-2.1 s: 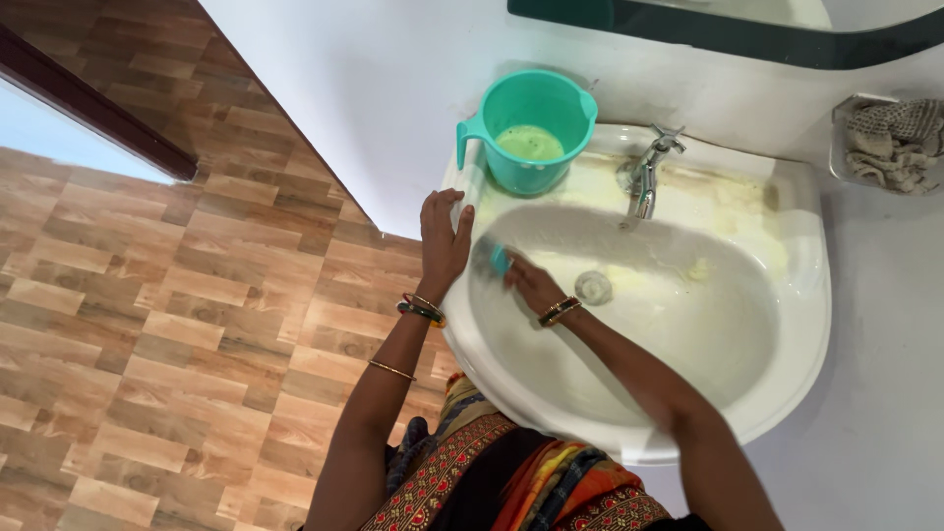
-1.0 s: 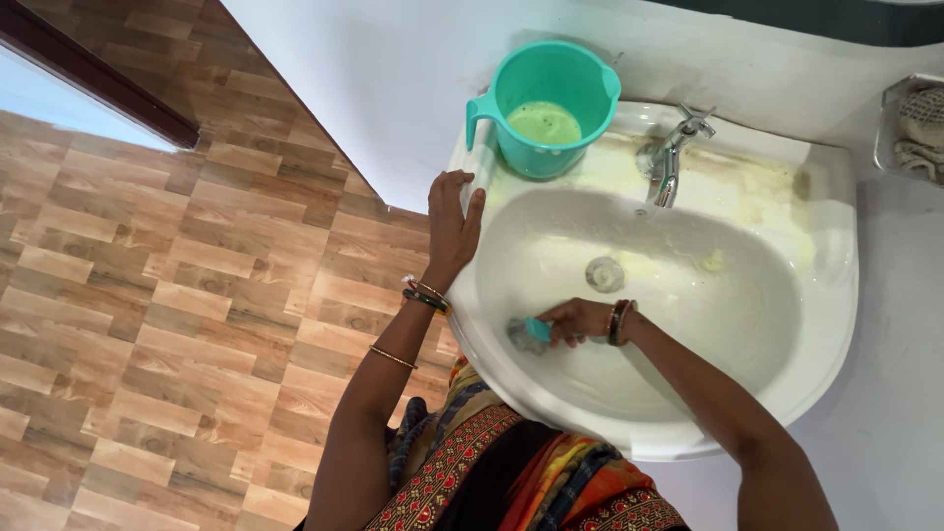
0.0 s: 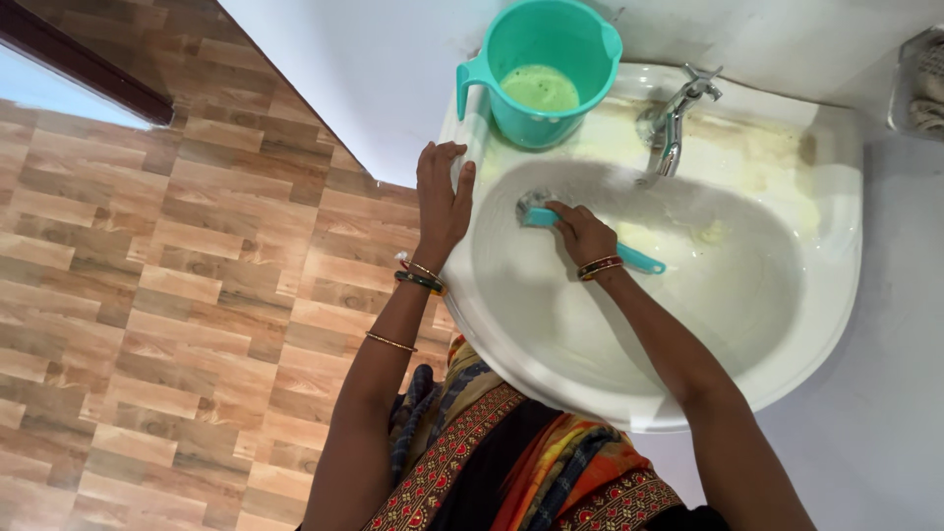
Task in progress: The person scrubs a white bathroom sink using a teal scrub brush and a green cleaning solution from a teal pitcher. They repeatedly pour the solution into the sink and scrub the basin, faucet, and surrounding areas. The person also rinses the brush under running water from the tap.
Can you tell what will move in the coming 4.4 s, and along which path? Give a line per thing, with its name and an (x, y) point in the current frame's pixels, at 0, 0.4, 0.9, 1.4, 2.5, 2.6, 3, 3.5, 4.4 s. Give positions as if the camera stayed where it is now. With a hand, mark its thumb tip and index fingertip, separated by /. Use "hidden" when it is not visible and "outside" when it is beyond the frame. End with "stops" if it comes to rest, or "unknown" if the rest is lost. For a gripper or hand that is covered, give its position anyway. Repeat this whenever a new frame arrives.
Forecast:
teal scrub brush: (593, 239) (603, 309) (625, 349) (565, 314) (570, 319) (534, 288) (625, 337) (695, 349) (667, 338)
left hand: (469, 163)/(460, 148) (469, 158)/(459, 141) (472, 158)/(463, 137) (472, 154)/(464, 138) (468, 146)/(454, 121) (467, 146)/(455, 124) (464, 147)/(454, 129) (461, 147)/(451, 125) (457, 142)/(457, 129)
right hand: (559, 227)/(550, 209) (571, 315)/(552, 295) (576, 335)/(568, 330) (555, 306)/(529, 264) (524, 297)/(508, 264) (509, 273)/(502, 238) (571, 338)/(544, 318) (626, 358)/(598, 340) (627, 361)/(602, 355)

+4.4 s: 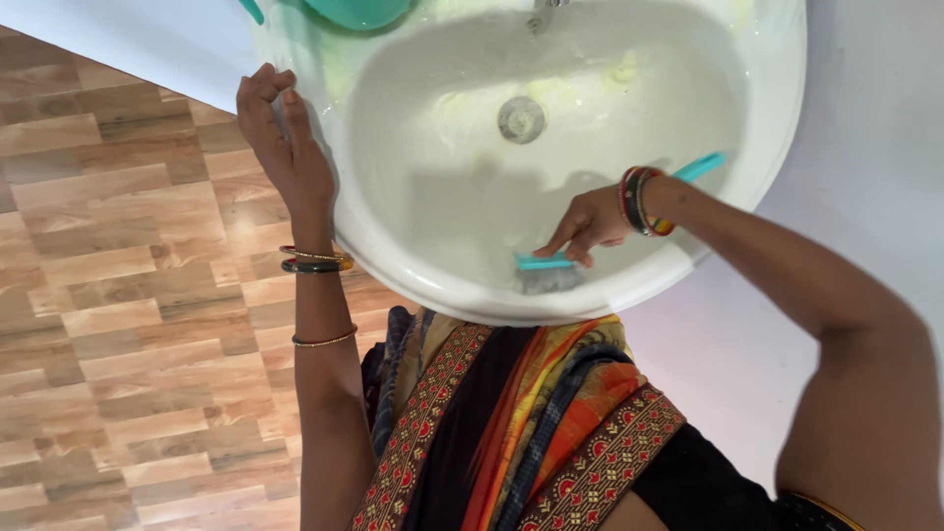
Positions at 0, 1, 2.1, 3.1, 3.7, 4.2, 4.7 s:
teal scrub brush: (619, 214) (716, 162) (612, 155) (581, 147) (654, 6) (617, 46) (579, 25)
left hand: (288, 96)/(283, 76) (281, 98)/(287, 83) (300, 115)/(282, 92) (552, 141)/(583, 134) (652, 21)/(658, 6) (628, 84)/(650, 48) (614, 45)/(611, 31)
right hand: (587, 255)/(561, 256) (655, 201)/(637, 201) (573, 173)/(539, 157) (634, 206)/(618, 155) (634, 21)/(669, 32) (617, 62)/(640, 50) (578, 46)/(596, 37)

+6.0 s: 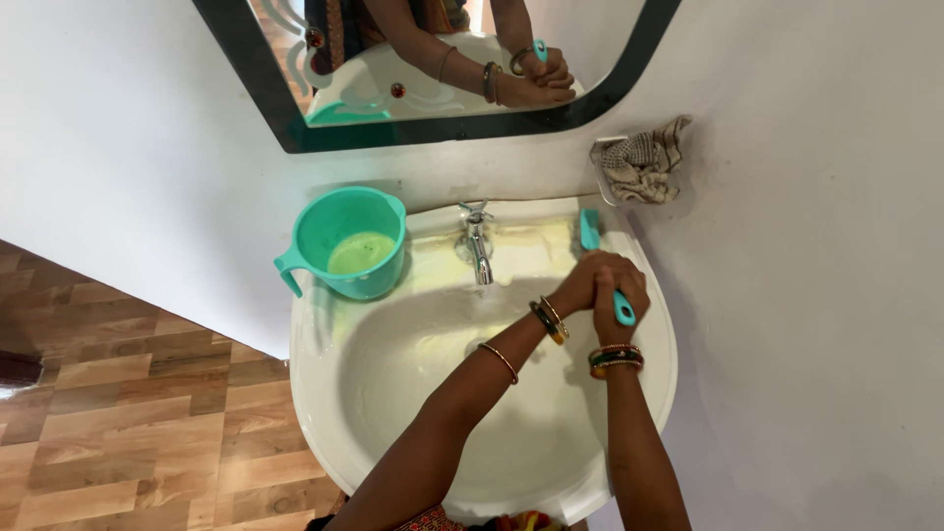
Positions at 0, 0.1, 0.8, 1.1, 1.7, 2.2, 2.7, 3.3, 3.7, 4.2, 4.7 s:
teal scrub brush: (605, 268) (583, 265) (587, 267) (531, 282) (543, 296) (507, 301) (515, 292) (553, 272) (535, 270) (571, 269) (519, 273)
left hand: (628, 289)/(632, 283) (609, 283)/(613, 274) (606, 288)/(608, 276) (558, 294)/(559, 281) (488, 317)/(486, 275) (475, 319)/(488, 275) (475, 316)/(487, 274) stops
right hand: (605, 273)/(600, 277) (588, 272)/(584, 274) (582, 271)/(584, 281) (527, 304)/(538, 310) (566, 293)/(554, 295) (508, 307)/(509, 304) (522, 296)/(520, 288) (548, 275)/(552, 266) (537, 276)/(538, 268) (559, 273)/(564, 266) (527, 285)/(529, 272)

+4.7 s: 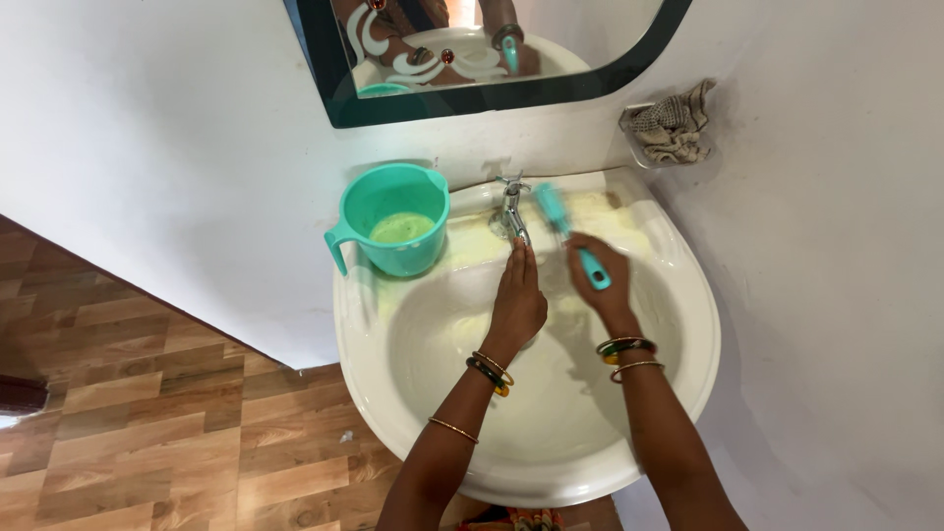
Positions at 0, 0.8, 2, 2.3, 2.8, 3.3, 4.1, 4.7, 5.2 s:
teal scrub brush: (569, 239) (631, 246) (630, 235) (609, 234) (604, 232) (565, 247) (554, 251) (552, 245) (562, 267)
right hand: (579, 249)/(579, 236) (629, 238)/(634, 242) (617, 233)/(615, 233) (606, 238)/(610, 233) (598, 238)/(602, 230) (578, 243)/(578, 241) (559, 256)/(560, 247) (558, 256)/(558, 245) (569, 259)/(563, 255)

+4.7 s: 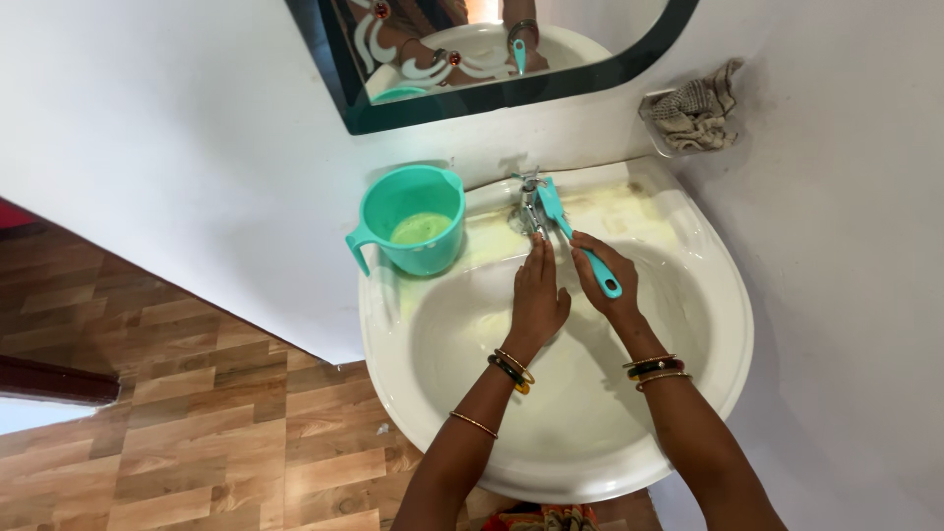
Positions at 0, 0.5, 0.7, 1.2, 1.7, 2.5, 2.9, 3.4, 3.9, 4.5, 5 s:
teal scrub brush: (574, 239) (584, 261) (576, 244) (584, 258) (574, 246) (587, 259) (591, 252) (590, 247) (598, 248) (624, 238) (605, 244)
right hand: (580, 251)/(580, 239) (591, 253)/(585, 249) (584, 254)/(582, 245) (586, 250)/(584, 244) (580, 256)/(579, 248) (595, 252)/(589, 247) (597, 255)/(593, 244) (594, 251)/(589, 244) (608, 251)/(602, 245) (617, 243)/(617, 240) (611, 248)/(606, 243)

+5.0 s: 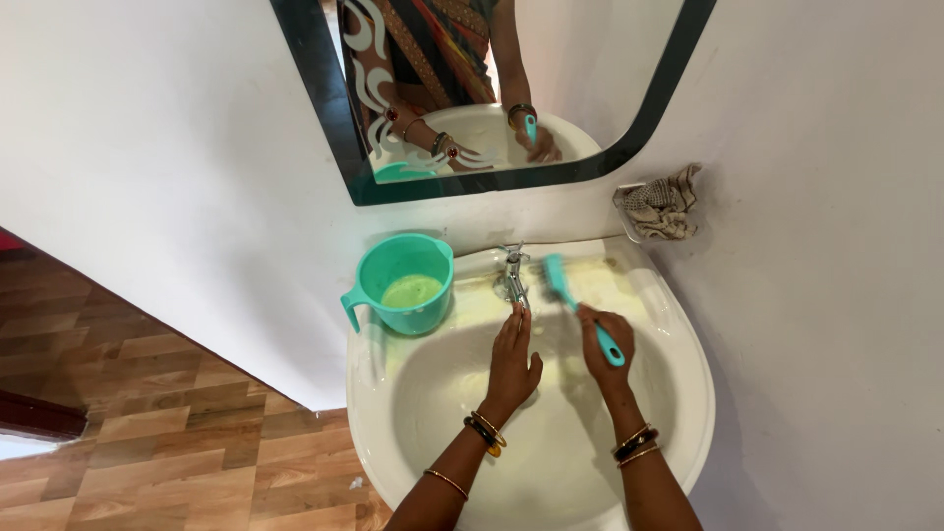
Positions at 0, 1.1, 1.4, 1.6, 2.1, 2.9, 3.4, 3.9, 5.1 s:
teal scrub brush: (580, 313) (615, 299) (560, 312) (597, 296) (560, 305) (621, 296) (629, 288) (604, 304) (460, 359)
teal plastic pitcher: (406, 283) (406, 283) (406, 283) (406, 283) (406, 283) (406, 283) (406, 283) (406, 283) (383, 267)
left hand: (535, 357)/(526, 311) (531, 352)/(523, 305) (531, 349)/(523, 303) (531, 348)/(520, 301) (531, 343)/(523, 299) (530, 339)/(526, 298) (532, 337)/(530, 304) (491, 315)/(492, 292) (338, 287)/(331, 279)
right hand: (585, 318)/(581, 312) (597, 302)/(601, 300) (566, 318)/(569, 312) (581, 304)/(586, 301) (563, 314)/(566, 305) (611, 302)/(618, 293) (625, 293)/(630, 284) (604, 306)/(607, 304) (463, 380)/(461, 366)

